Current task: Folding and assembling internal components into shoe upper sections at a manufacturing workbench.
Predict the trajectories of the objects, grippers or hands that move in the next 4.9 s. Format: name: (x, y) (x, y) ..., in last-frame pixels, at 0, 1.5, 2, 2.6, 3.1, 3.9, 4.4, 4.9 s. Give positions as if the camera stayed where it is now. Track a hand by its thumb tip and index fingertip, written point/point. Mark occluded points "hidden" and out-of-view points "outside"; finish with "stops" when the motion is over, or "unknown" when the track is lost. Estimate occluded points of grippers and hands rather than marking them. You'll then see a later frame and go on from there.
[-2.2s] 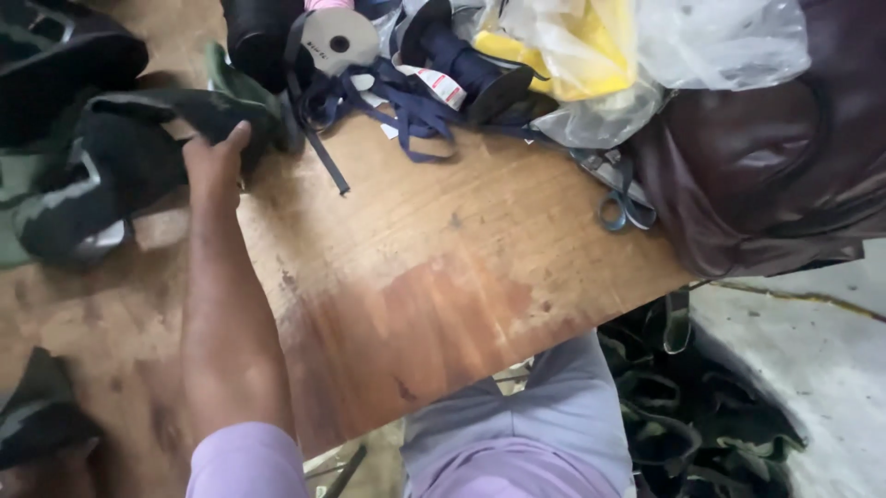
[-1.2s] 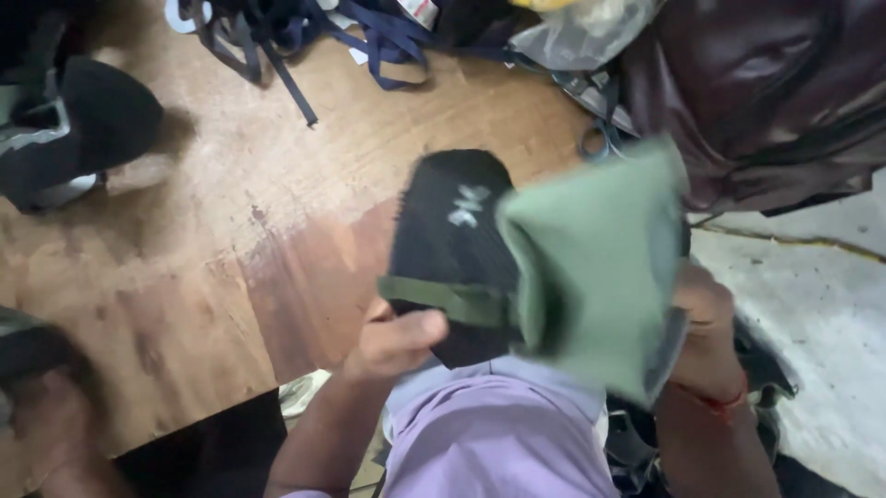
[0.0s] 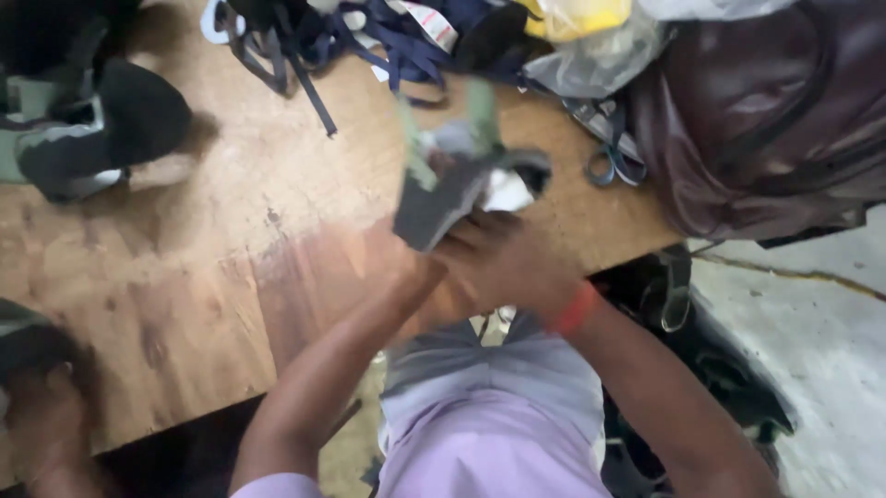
black shoe upper with green lining: (460, 180) (464, 160) (510, 169) (526, 194) (527, 209) (486, 158) (491, 174) (476, 187)
left hand: (461, 238)/(464, 200) (490, 251)/(477, 218) (489, 247)/(479, 222) (516, 190)/(514, 166) (490, 191)/(490, 171) (470, 204)/(476, 177) (477, 233)/(480, 197) (470, 208)/(468, 167)
right hand: (467, 251)/(457, 229) (454, 193)/(441, 174) (485, 203)/(490, 189) (522, 200)/(526, 185) (521, 210)/(522, 195) (513, 235)/(500, 201) (497, 232)/(501, 209) (499, 230)/(493, 209)

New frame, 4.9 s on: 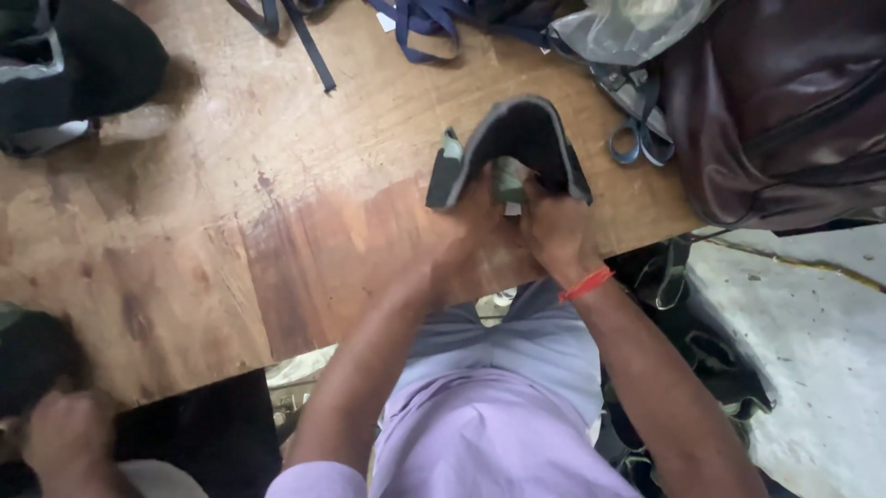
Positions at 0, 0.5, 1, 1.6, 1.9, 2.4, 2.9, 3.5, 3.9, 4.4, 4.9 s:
black shoe upper with green lining: (509, 149) (531, 139) (521, 160) (528, 166) (520, 185) (523, 179) (544, 149) (502, 116) (451, 143) (474, 145) (482, 148)
left hand: (503, 174)/(505, 126) (535, 162)/(527, 126) (506, 199)/(507, 187) (522, 188)/(531, 179) (526, 194)/(545, 173) (492, 259)/(498, 243) (503, 238)/(493, 239) (485, 175)/(488, 158) (449, 180)/(455, 172) (484, 181)/(488, 163) (515, 204)/(509, 164)
right hand: (528, 199)/(524, 175) (542, 194)/(538, 169) (541, 210)/(531, 168) (542, 217)/(534, 185) (545, 227)/(538, 203) (557, 230)/(559, 214) (547, 203)/(546, 178) (504, 204)/(505, 175) (505, 198)/(497, 168) (511, 174)/(509, 151) (526, 161)/(521, 140)

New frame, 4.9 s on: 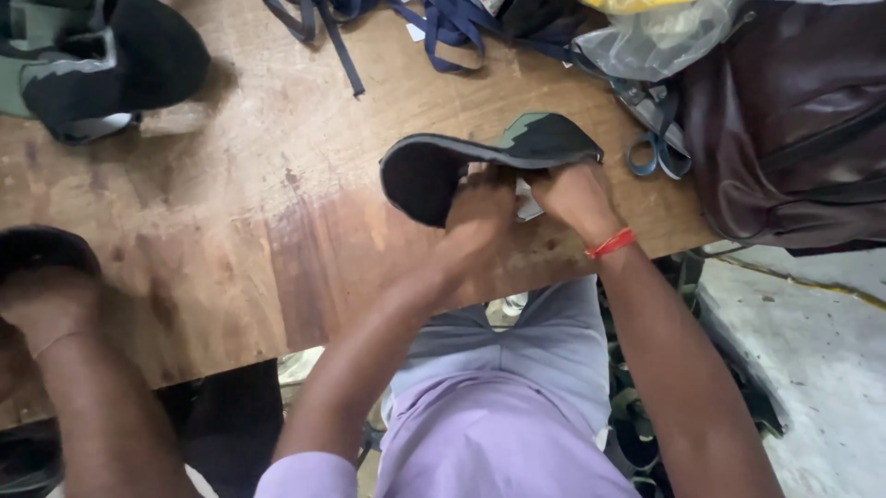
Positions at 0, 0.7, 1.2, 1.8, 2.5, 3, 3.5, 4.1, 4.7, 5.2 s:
black shoe upper with green lining: (485, 156) (500, 153) (506, 174) (489, 180) (505, 172) (481, 167) (482, 162) (481, 170) (483, 156) (481, 162)
left hand: (516, 211)/(511, 172) (529, 175)/(519, 187) (524, 213)/(519, 208) (490, 192)/(499, 172) (523, 182)/(527, 154) (506, 189)/(512, 169) (500, 177)/(506, 165) (492, 199)/(489, 197) (500, 176)/(504, 160) (494, 191)/(499, 180)
right hand: (527, 169)/(522, 149) (540, 143)/(540, 133) (525, 200)/(529, 190) (538, 204)/(539, 183) (556, 175)/(558, 162) (538, 187)/(538, 181) (543, 183)/(532, 163) (534, 196)/(531, 181) (536, 182)/(534, 169) (535, 194)/(536, 183)

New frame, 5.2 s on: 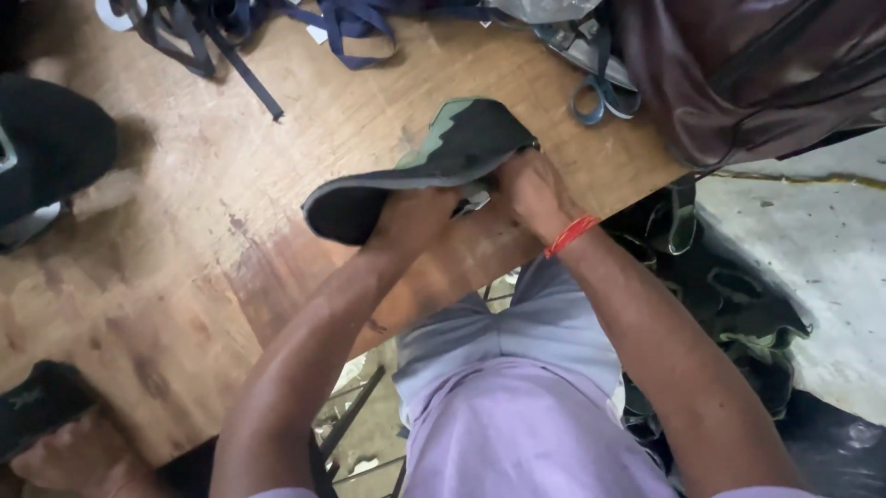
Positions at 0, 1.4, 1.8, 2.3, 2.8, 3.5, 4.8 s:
black shoe upper with green lining: (432, 162) (449, 153) (448, 155) (442, 147) (429, 150) (425, 161) (426, 163)
left hand: (451, 189)/(455, 176) (467, 193)/(465, 186) (467, 187)/(470, 174) (454, 166)/(467, 131) (441, 160)/(445, 141) (429, 182)/(431, 141) (493, 238)/(478, 206)
right hand: (495, 181)/(494, 169) (518, 189)/(497, 175) (496, 193)/(503, 184) (491, 171)/(486, 150) (485, 193)/(486, 180) (454, 242)/(456, 174) (473, 200)/(467, 177)

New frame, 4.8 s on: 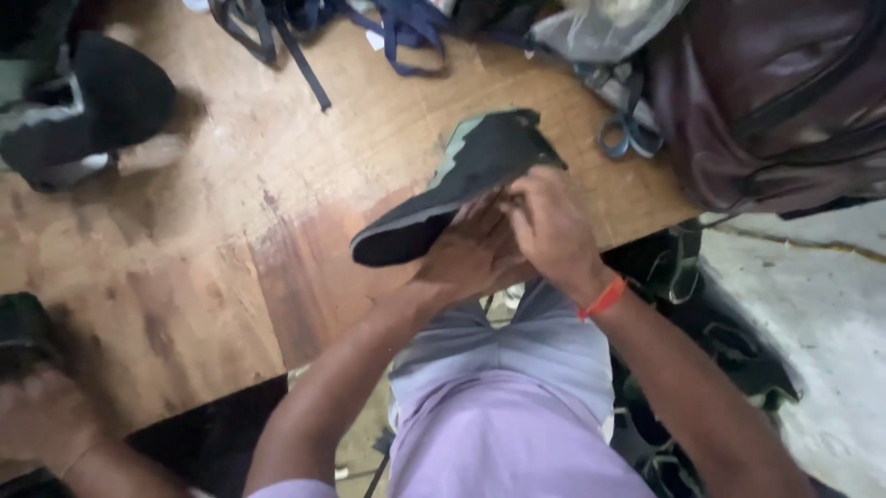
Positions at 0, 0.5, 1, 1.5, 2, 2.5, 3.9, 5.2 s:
black shoe upper with green lining: (464, 177) (538, 186) (547, 181) (552, 176) (549, 166) (546, 174) (557, 168) (541, 188)
left hand: (514, 256)/(503, 225) (514, 219)/(500, 169) (525, 228)/(510, 186) (504, 186)/(505, 175) (504, 187)/(509, 177) (487, 202)/(504, 185) (489, 201)/(492, 186) (480, 245)/(485, 233)
right hand: (503, 215)/(501, 193) (504, 298)/(498, 284) (535, 196)/(528, 178) (530, 187)/(524, 164) (523, 185)/(527, 154) (511, 196)/(509, 179) (534, 177)/(537, 151) (543, 199)/(538, 185)

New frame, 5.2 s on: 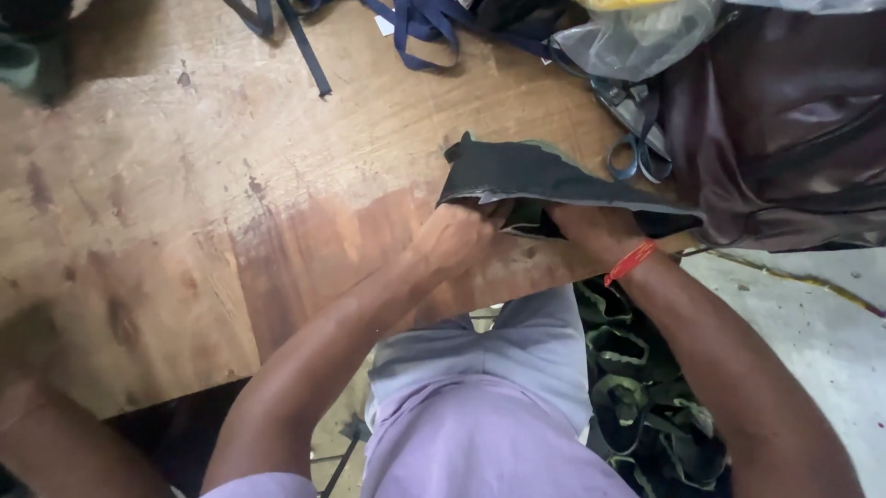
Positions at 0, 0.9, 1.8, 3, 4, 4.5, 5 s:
black shoe upper with green lining: (547, 184) (555, 191) (574, 174) hidden hidden hidden hidden
black shoe upper with green lining: (30, 30) (30, 30) (30, 30) (30, 30) (126, 50) (476, 196) (586, 215)
left hand: (479, 239)/(484, 226) (539, 272)/(533, 215) (580, 287)/(569, 233) (369, 86)/(375, 79) (196, 121)/(197, 107) (443, 285)/(455, 276) (495, 290)/(470, 195)
right hand: (549, 196)/(544, 180) (542, 261)/(530, 247) (467, 236)/(478, 203) unknown

